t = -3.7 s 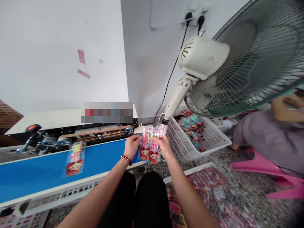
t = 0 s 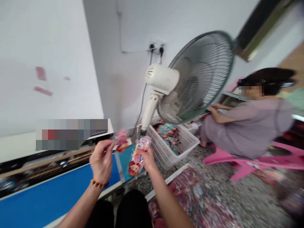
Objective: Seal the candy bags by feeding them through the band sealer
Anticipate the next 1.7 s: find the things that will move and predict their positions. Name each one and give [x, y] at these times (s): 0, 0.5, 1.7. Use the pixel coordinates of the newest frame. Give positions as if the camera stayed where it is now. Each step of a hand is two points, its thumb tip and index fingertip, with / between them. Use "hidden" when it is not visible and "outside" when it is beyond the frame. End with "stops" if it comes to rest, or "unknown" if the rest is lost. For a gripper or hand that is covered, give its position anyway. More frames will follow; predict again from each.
candy bag with cartoon girl: [121, 141] [128, 155] [98, 168]
left hand: [115, 145]/[116, 144] [124, 154]/[123, 153] [89, 164]/[88, 166]
right hand: [137, 149]/[140, 146] [141, 150]/[143, 146] [130, 151]/[133, 148]

